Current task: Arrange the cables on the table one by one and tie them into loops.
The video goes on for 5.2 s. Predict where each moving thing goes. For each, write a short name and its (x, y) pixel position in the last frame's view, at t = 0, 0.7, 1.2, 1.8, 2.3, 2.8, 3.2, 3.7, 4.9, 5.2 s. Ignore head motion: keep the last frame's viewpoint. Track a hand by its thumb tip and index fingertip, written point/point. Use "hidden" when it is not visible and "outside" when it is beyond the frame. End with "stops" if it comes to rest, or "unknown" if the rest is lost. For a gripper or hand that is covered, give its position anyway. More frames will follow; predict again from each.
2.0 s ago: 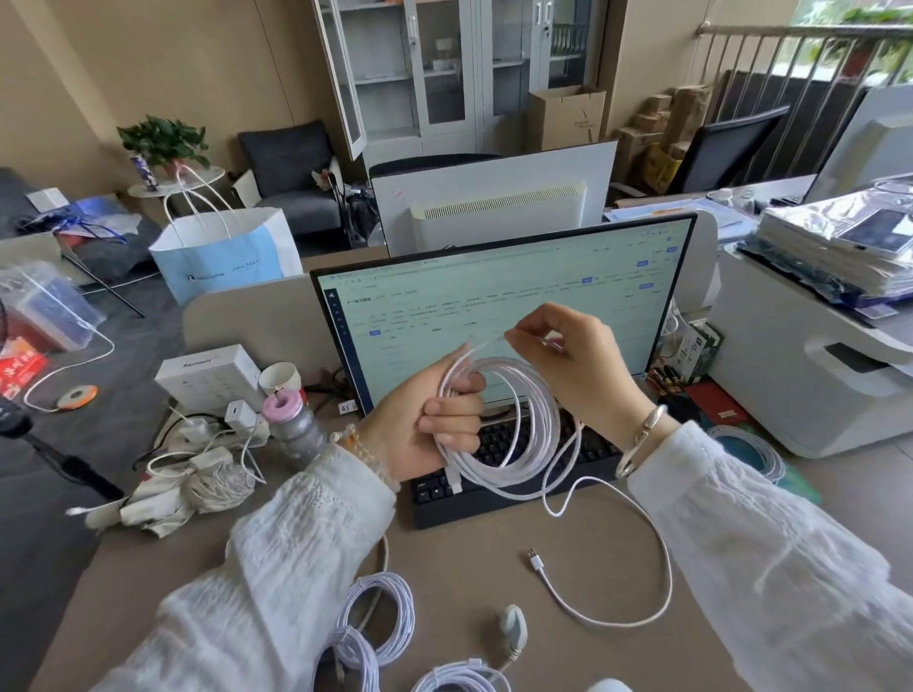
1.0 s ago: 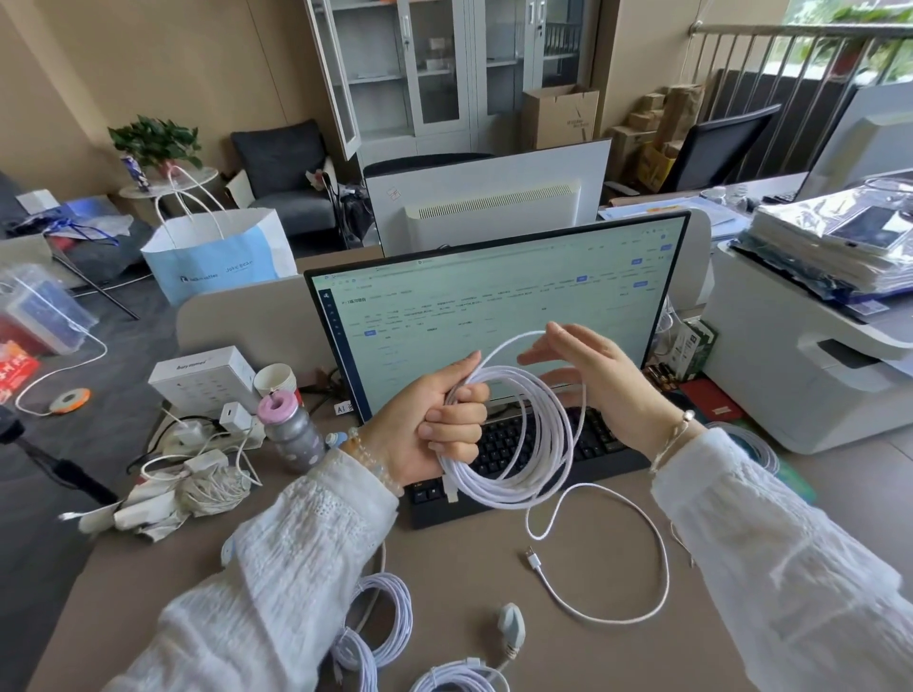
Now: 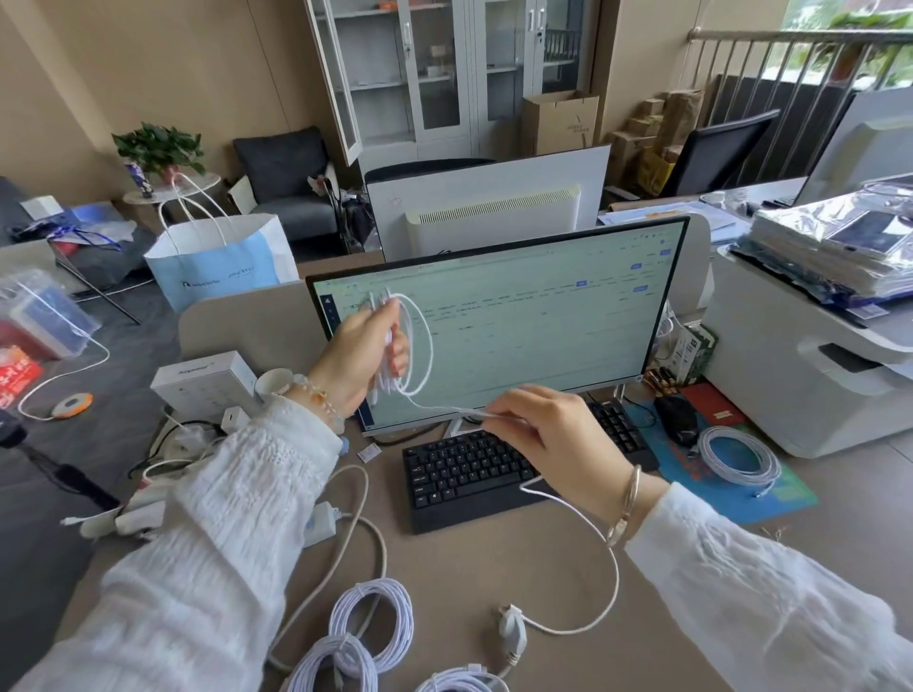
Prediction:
white USB cable: (399, 350) (494, 422) (458, 311) (436, 260) (382, 298) (469, 412) (486, 433) (504, 435) (493, 381) (500, 400)
left hand: (397, 303)/(400, 332) (489, 332)/(474, 381) (415, 236)/(413, 276) (375, 192)/(387, 229) (405, 270)/(403, 297) (478, 365)/(468, 385) (518, 387)/(533, 422) (497, 324)/(481, 382) (478, 309)/(487, 352) (489, 322)/(489, 372)
right hand: (485, 417)/(487, 416) (511, 351)/(525, 351) (502, 415)/(497, 426) (435, 480)/(450, 463) (470, 410)/(461, 410) (485, 360)/(475, 369) (498, 389)/(487, 404) (527, 352)/(536, 357) (508, 427)/(506, 407) (502, 431)/(518, 415)

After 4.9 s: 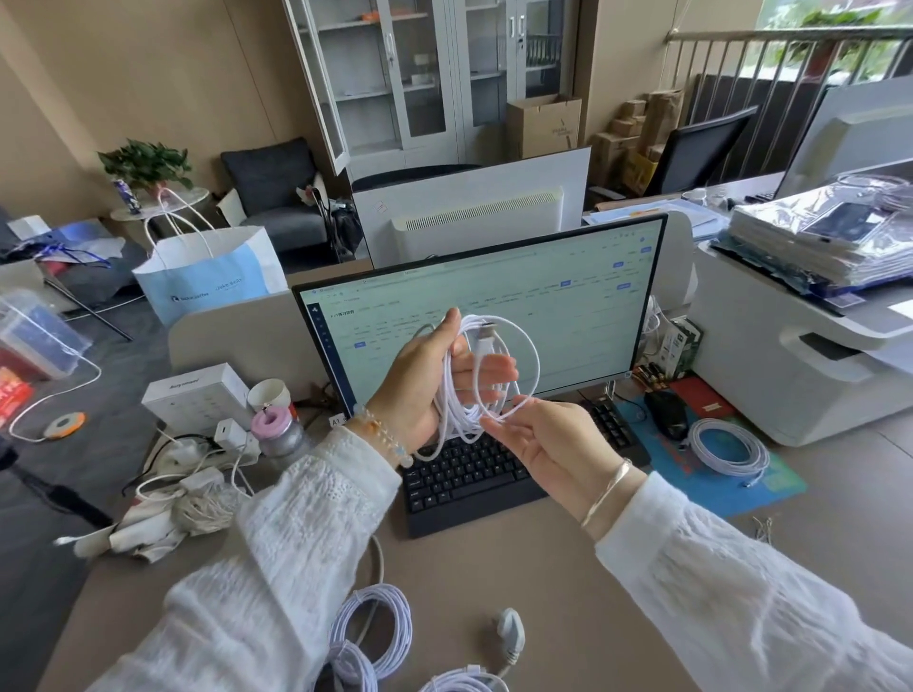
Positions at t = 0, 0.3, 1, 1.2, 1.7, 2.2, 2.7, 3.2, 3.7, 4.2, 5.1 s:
white USB cable: (478, 381) (485, 400) (505, 445) (498, 458) (525, 466) (530, 439) (514, 435) (509, 466) (487, 490) (496, 524) (707, 423)
left hand: (460, 312)/(470, 353) (471, 324)/(472, 373) (477, 337)/(482, 398) (485, 359)/(483, 412) (521, 378)/(503, 411) (520, 361)/(519, 400) (490, 358)/(486, 392) (487, 389)/(476, 425) (472, 407)/(454, 453) (485, 438)/(479, 476) (658, 354)/(681, 400)
right hand: (495, 426)/(492, 406) (489, 430)/(505, 415) (517, 401)/(514, 421) (528, 396)/(529, 374) (503, 386)/(517, 383) (521, 346)/(529, 356) (571, 363)/(511, 408) (555, 393)/(526, 436) (529, 433)/(511, 422) (497, 420)/(477, 428) (703, 356)/(747, 395)

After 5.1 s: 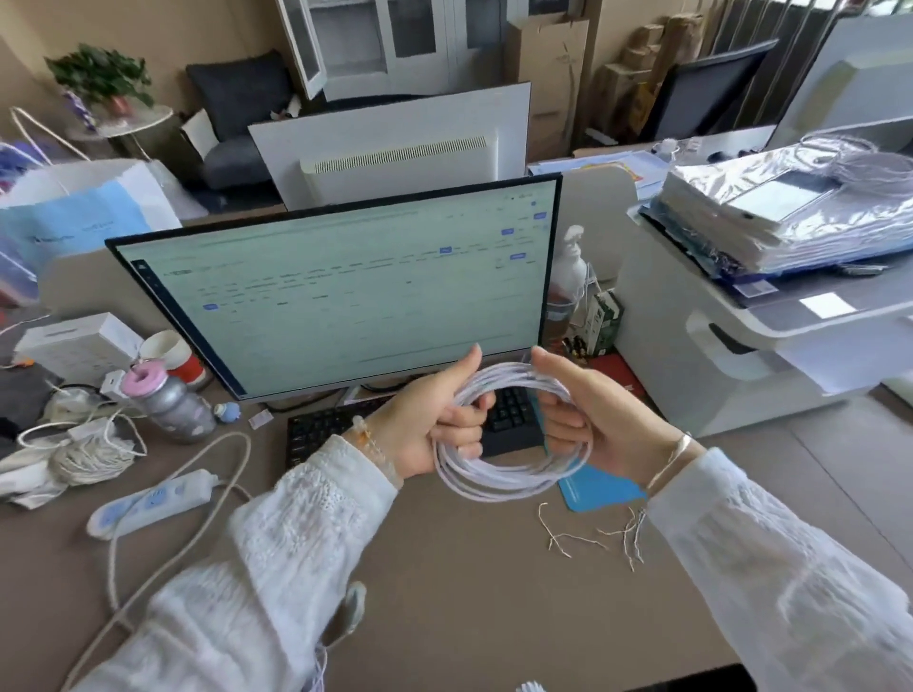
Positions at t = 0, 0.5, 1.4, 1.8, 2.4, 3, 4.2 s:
white USB cable: (511, 432) (596, 463) (528, 515) (519, 520) (537, 512) (561, 497) (604, 553)
white twist tie: hidden hidden hidden hidden (569, 456) (549, 445) (601, 489)
left hand: (481, 348)/(483, 406) (552, 385)/(555, 432) (502, 466)/(515, 493) (490, 476)/(504, 501) (509, 469)/(521, 493) (545, 445)/(546, 488) (633, 510)/(620, 539)
right hand: (524, 355)/(560, 404) (628, 375)/(587, 427) (571, 535)/(562, 524) (592, 509)/(577, 500) (575, 468)/(577, 470) (569, 476)/(565, 472) (606, 485)/(602, 487)

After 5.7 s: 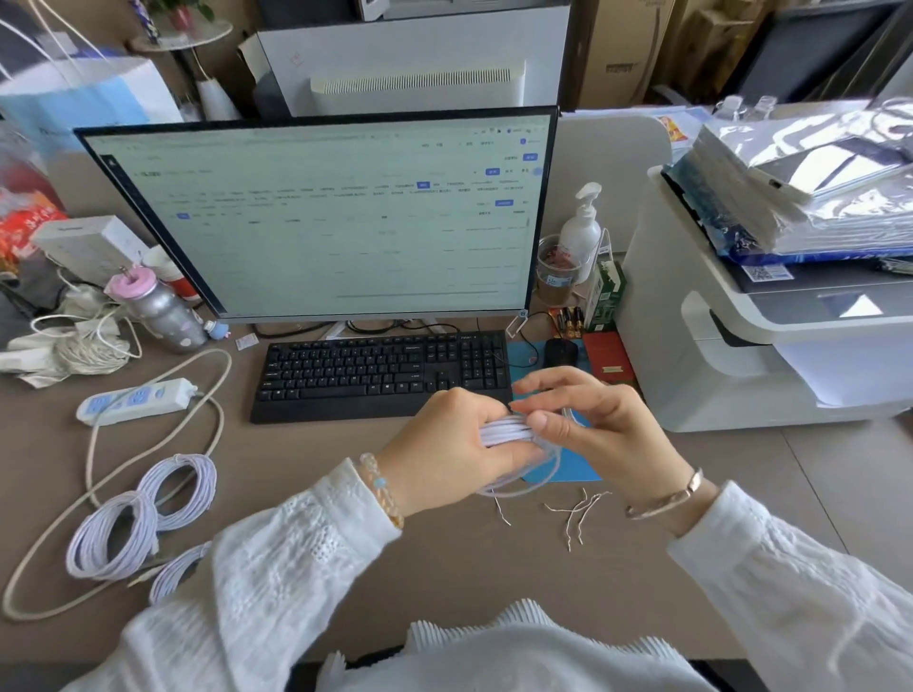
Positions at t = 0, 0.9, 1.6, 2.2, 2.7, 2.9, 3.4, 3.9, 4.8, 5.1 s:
white USB cable: (514, 449) (536, 429) (517, 483) (501, 470) (436, 488) (419, 493) (400, 468) (463, 468) (487, 478) (494, 495)
white twist tie: hidden (585, 373) (552, 536) (517, 522) (440, 528) (431, 529) (406, 503) (429, 504) (480, 506) (491, 539)
white twist tie: (501, 511) (501, 511) (501, 511) (501, 511) (501, 511) (501, 511) (467, 454) (471, 442) (494, 432) (490, 437)
left hand: (543, 450)/(518, 450) (516, 447)/(528, 413) (518, 448)/(512, 457) (504, 445)/(497, 456) (433, 466)/(423, 468) (406, 471)/(399, 468) (398, 449)/(395, 459) (466, 448)/(464, 466) (493, 443)/(503, 428) (504, 446)/(509, 439)
right hand: (530, 411)/(511, 402) (581, 372)/(577, 391) (530, 435)/(541, 450) (526, 454)/(528, 463) (509, 474)/(484, 466) (489, 473)/(477, 466) (499, 453)/(497, 451) (478, 447)/(480, 445) (505, 434)/(507, 435) (502, 430)/(500, 412)

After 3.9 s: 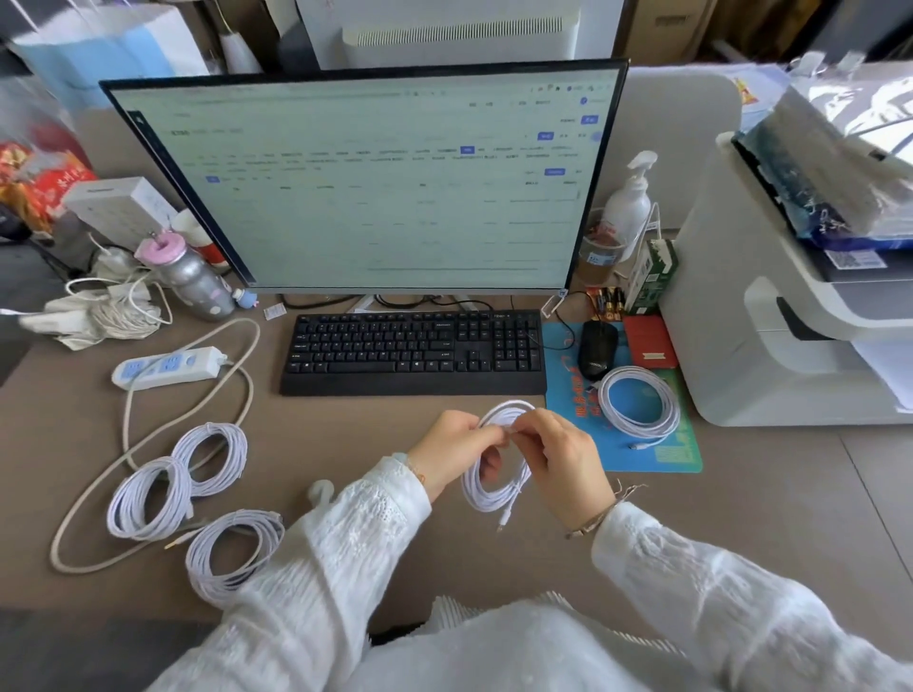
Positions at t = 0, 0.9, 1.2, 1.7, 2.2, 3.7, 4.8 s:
white USB cable: (499, 457) (530, 472) (538, 491) (528, 547) (507, 596) (515, 530) (678, 505)
white twist tie: (462, 491) (519, 500) (532, 535) hidden hidden (512, 585) hidden
white twist tie: (509, 431) (538, 424) (536, 431) (533, 444) (540, 497) hidden hidden
left hand: (503, 435)/(501, 454) (535, 434)/(545, 419) (547, 438)/(553, 431) (538, 462)/(540, 488) (540, 518)/(543, 522) (538, 482)/(525, 438) (633, 483)/(641, 471)
right hand: (515, 435)/(517, 434) (550, 427)/(551, 428) (548, 422)/(546, 404) (535, 441)/(531, 445) (543, 491)/(538, 494) (533, 451)/(528, 456) (704, 506)/(713, 487)

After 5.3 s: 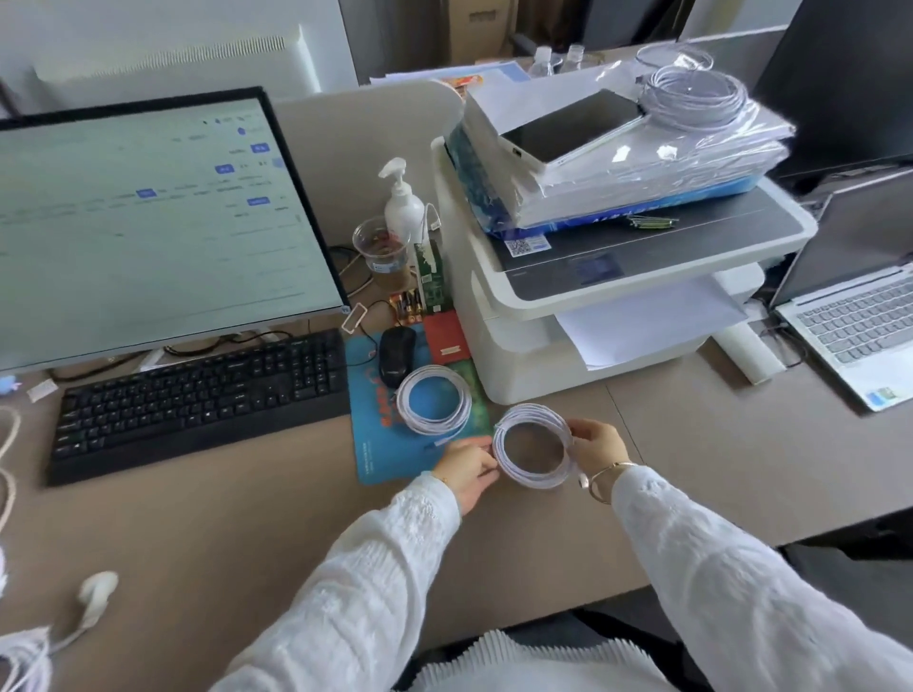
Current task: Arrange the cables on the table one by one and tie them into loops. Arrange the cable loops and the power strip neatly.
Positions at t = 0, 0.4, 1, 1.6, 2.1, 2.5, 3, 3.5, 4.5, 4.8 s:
white USB cable: (534, 445) (545, 438) (553, 435) stops
coiled white cable: (434, 401) (434, 401) (437, 402) (462, 414) (544, 429) (544, 434) (558, 425) stops
coiled white cable: (20, 662) (20, 662) (20, 662) (20, 662) (20, 662) (20, 662) (20, 662) (20, 662) (46, 659) (133, 592)
left hand: (495, 472)/(500, 449) (489, 451)/(495, 435) (411, 407)/(411, 405) (429, 415)/(425, 417) (514, 437)/(511, 430) (516, 447)/(514, 435) (387, 467)/(390, 465) outside outside (61, 625)/(65, 620)
right hand: (567, 447)/(550, 440) (581, 431)/(569, 412) (457, 412)/(469, 410) (491, 431)/(496, 404) (579, 431)/(569, 413) (587, 428)/(571, 416) (415, 451)/(408, 444) (82, 616)/(92, 626) (20, 684)/(37, 651) (115, 599)/(112, 594)

